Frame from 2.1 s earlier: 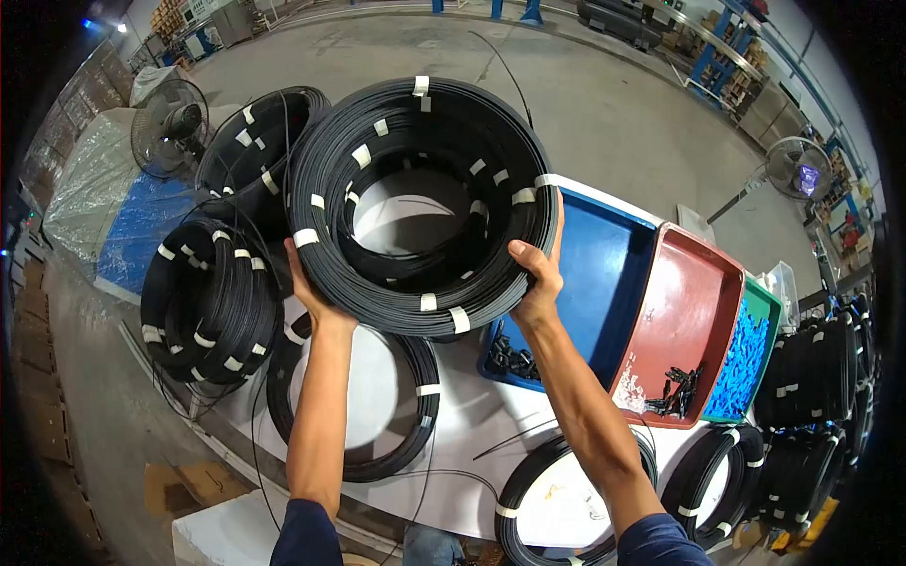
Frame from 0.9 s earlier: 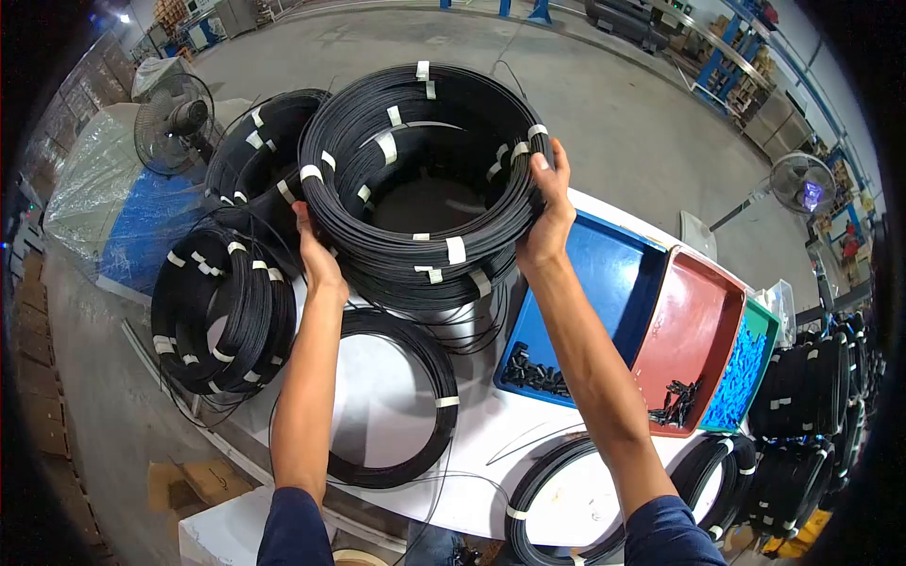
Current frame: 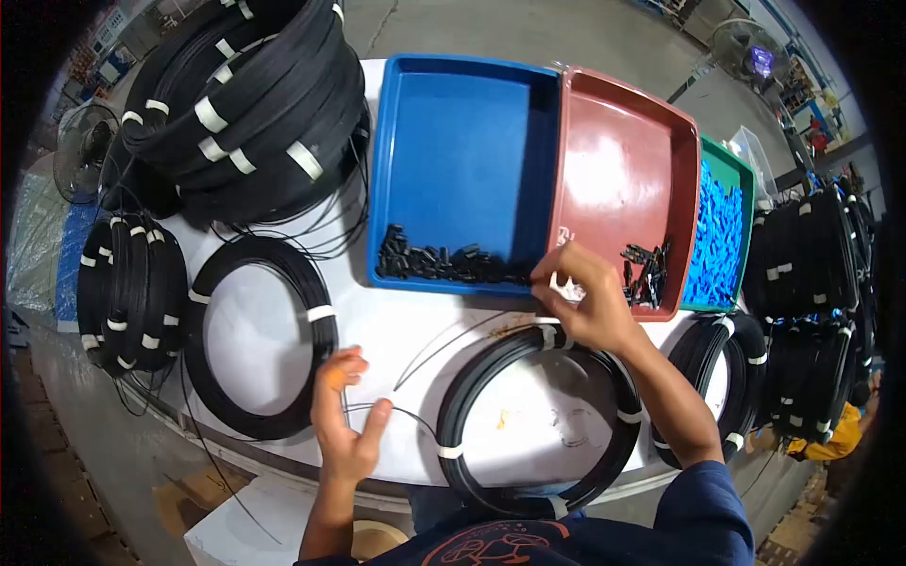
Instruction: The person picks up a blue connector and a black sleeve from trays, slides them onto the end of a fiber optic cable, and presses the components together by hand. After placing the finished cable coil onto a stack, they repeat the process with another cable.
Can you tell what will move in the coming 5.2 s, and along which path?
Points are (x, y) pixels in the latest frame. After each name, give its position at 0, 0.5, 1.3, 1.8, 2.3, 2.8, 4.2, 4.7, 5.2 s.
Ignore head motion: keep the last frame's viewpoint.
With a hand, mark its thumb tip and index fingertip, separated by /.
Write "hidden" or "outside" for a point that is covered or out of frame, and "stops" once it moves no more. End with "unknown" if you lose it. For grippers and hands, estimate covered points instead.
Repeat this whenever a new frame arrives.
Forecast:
taped black fiber cable coil: (538, 420) (550, 449) (546, 464) (552, 479) (539, 466) (533, 458) (546, 467) (550, 471) (557, 464)
left hand: (386, 401)/(354, 358) (478, 470)/(432, 446) (454, 461)/(457, 414) (473, 447)/(498, 410) (425, 326)/(422, 301) (427, 252)/(433, 242) (437, 249)/(439, 235) (557, 372)/(560, 354) (553, 385)/(556, 380)
right hand: (538, 289)/(535, 270) (507, 320)/(498, 308) (571, 321)/(559, 311) (480, 346)/(478, 331) (526, 351)/(513, 343) (520, 356)/(508, 345) (541, 342)/(532, 333) (598, 370)/(601, 363) (604, 380)/(605, 375)

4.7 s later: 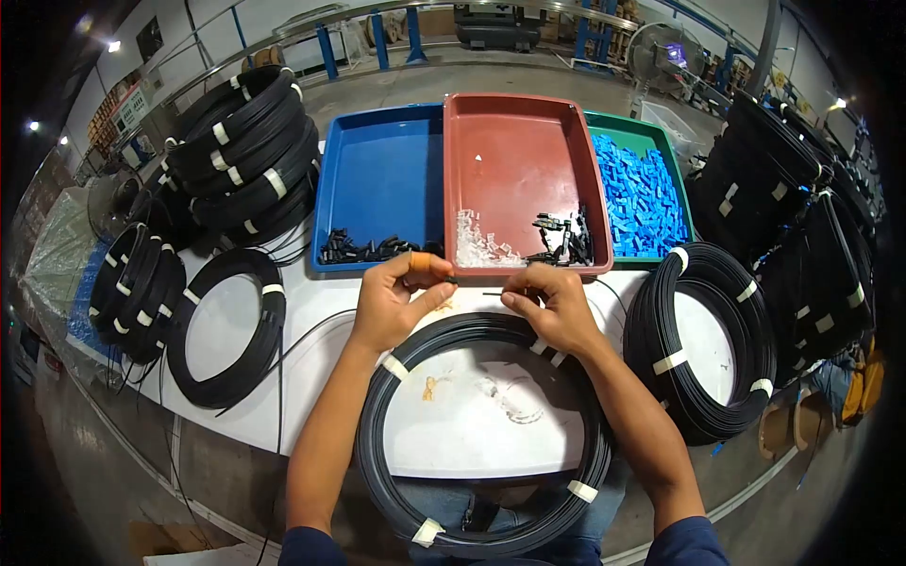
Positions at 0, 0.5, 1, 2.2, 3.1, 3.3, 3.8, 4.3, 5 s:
taped black fiber cable coil: (484, 434) (483, 414) (469, 407) (471, 405) (485, 418) (472, 412) (459, 394) stops
left hand: (448, 290)/(445, 269) (463, 325)/(460, 313) (360, 239)/(366, 230) (393, 219)/(396, 205) (405, 255)/(412, 245) (357, 231)/(361, 221) (393, 253)/(402, 249) (383, 242)/(393, 238) (390, 246)/(405, 242)
right hand: (506, 298)/(510, 293) (517, 309)/(517, 303) (514, 315)/(515, 309) (514, 317)/(514, 309) (525, 305)/(526, 301) (523, 307)/(524, 301) (523, 313)/(523, 303) stops

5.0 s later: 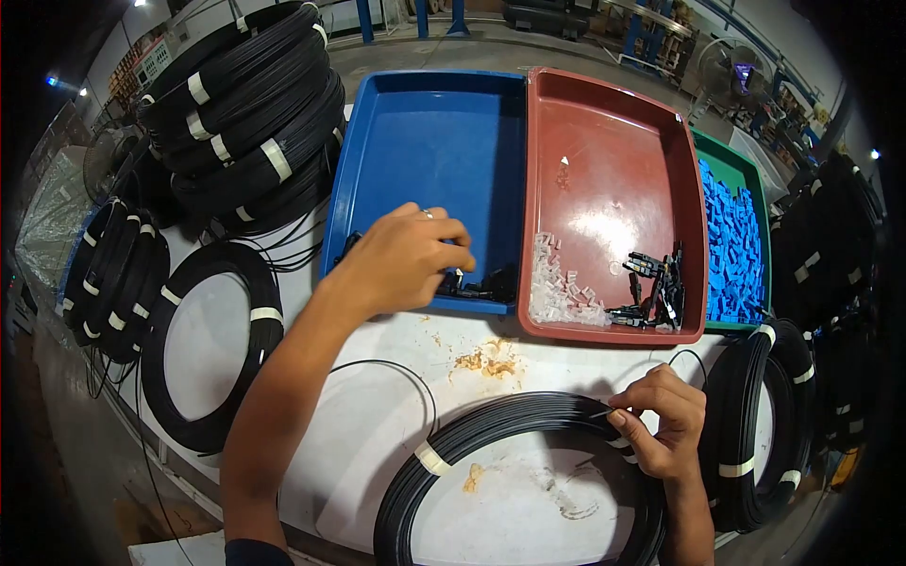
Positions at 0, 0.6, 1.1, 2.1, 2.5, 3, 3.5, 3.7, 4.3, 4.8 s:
taped black fiber cable coil: (520, 502) (518, 500) (521, 507) (570, 549) (570, 546) (565, 543) (570, 545) (573, 544) (600, 515) (595, 518)
small black sleeve: hidden hidden (471, 255) (628, 392) (628, 391) (629, 405) (621, 417) (613, 414) hidden hidden
left hand: (437, 273)/(458, 270) (489, 278)/(489, 258) (466, 265)/(475, 254) (617, 403)/(626, 359) (614, 403)/(620, 365) (610, 413)/(621, 384) (602, 414)/(607, 404) (600, 420)/(599, 413) (644, 290)/(628, 277) (644, 258)/(638, 245)
right hand: (612, 415)/(617, 404) (609, 417)/(616, 405) (609, 418)/(616, 407) (664, 403)/(667, 398) (662, 401)/(665, 398) (646, 406)/(653, 401) (622, 430)/(634, 414) (622, 428)/(629, 417) (619, 432)/(626, 420) (614, 430)/(620, 417)

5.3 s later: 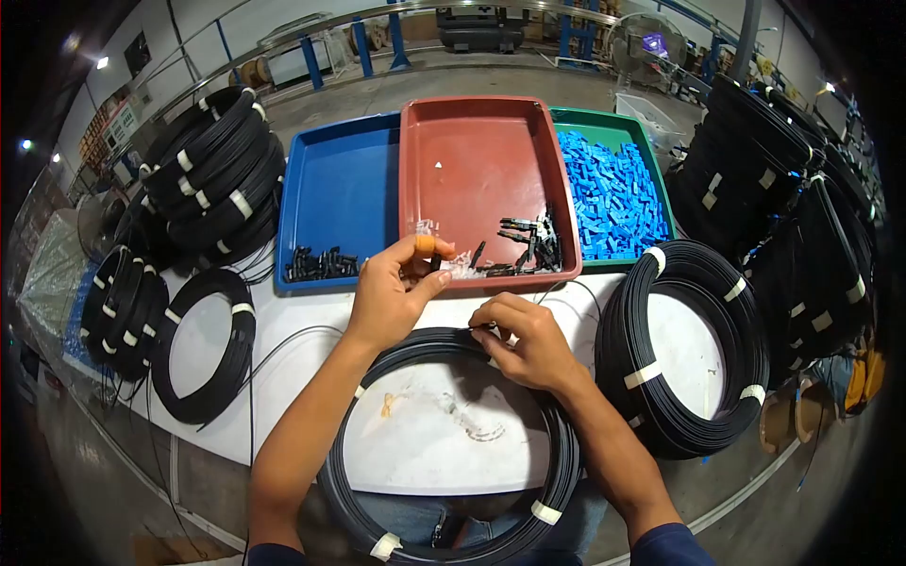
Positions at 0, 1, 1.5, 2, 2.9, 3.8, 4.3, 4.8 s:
black connector body: (436, 259) (438, 317) (447, 325) (448, 325) (456, 336) (437, 321) (429, 319) (442, 330)
left hand: (449, 279)/(446, 250) (449, 339)/(441, 307) (458, 340)/(446, 304) (459, 344)/(439, 309) (449, 339)/(450, 312) (456, 327)/(444, 286) (449, 325)/(421, 307) (463, 333)/(430, 301)
right hand: (482, 335)/(478, 325) (477, 336)/(473, 325) (490, 328)/(481, 317) (486, 332)/(476, 320) (482, 339)/(476, 326) (484, 328)/(479, 318) (488, 328)/(484, 303) (490, 335)/(488, 324)

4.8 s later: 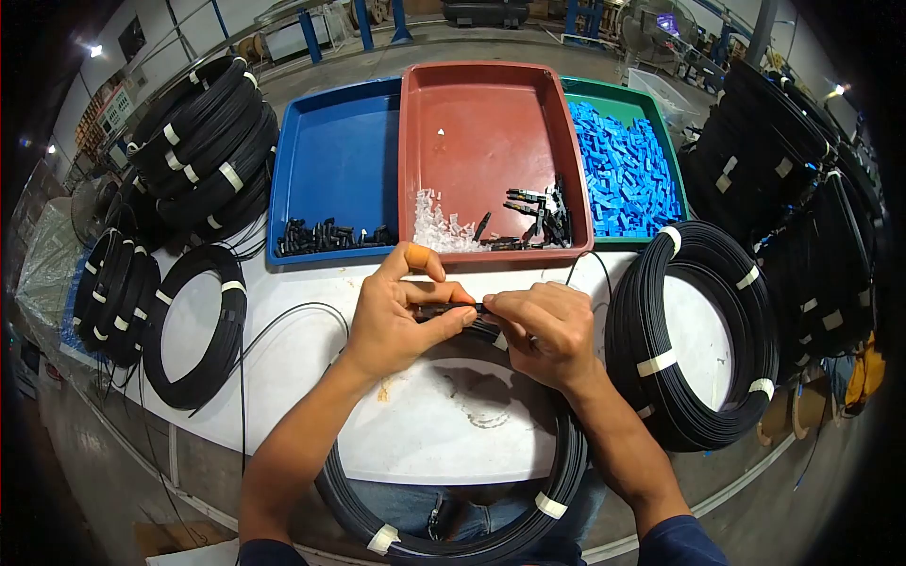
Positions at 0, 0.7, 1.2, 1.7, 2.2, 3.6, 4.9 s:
taped black fiber cable coil: (452, 439) (455, 439) (453, 439) (452, 440) (447, 442) (445, 442) (436, 379)
black connector body: (444, 308) (477, 307) (476, 309) (475, 305) (477, 305) (440, 307) (445, 325)
left hand: (467, 312)/(431, 276) (470, 317)/(466, 307) (477, 325)/(470, 311) (472, 319)/(468, 304) (474, 319)/(470, 307) (440, 316)/(442, 267) (436, 211)/(440, 209)
right hand: (497, 315)/(496, 303) (495, 308)/(497, 294) (500, 313)/(498, 305) (494, 316)/(497, 304) (492, 314)/(494, 298) (506, 326)/(459, 306) (492, 348)/(460, 316)

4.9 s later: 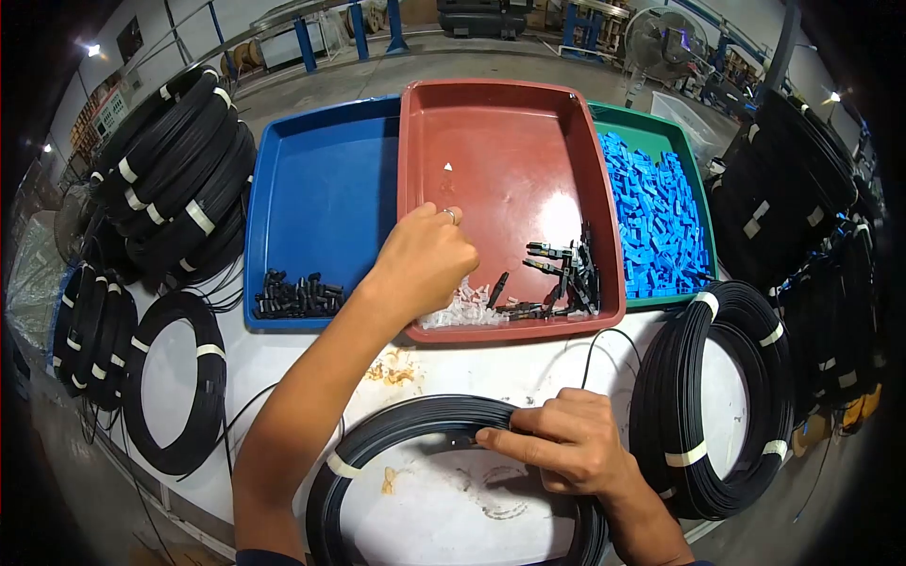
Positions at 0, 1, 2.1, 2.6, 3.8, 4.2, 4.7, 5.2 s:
taped black fiber cable coil: (456, 502) (472, 557) (474, 552) (470, 550) (472, 551) (472, 550) (500, 535) (523, 488)
small black sleeve: hidden (530, 400) (546, 410) (514, 442) (525, 433) (518, 425) hidden hidden
black connector body: (464, 439) (506, 399) (514, 418) (492, 452) (497, 443) (486, 429) (466, 462) hidden
small clear plastic cap: hidden (474, 348) (485, 428) (475, 464) (479, 452) (463, 435) (449, 472) hidden
left hand: (444, 270)/(449, 268) (464, 352)/(471, 335) (478, 451)/(471, 379) (486, 496)/(493, 386) (491, 459)/(490, 397) (474, 452)/(478, 392) (547, 353)/(541, 327) (667, 272)/(674, 261)
right hand: (518, 460)/(484, 433) (548, 410)/(529, 400) (540, 413)/(530, 404) (543, 433)/(518, 435) (542, 427)/(519, 431) (530, 426)/(514, 423) (509, 456)/(490, 443) (495, 464)/(479, 444)

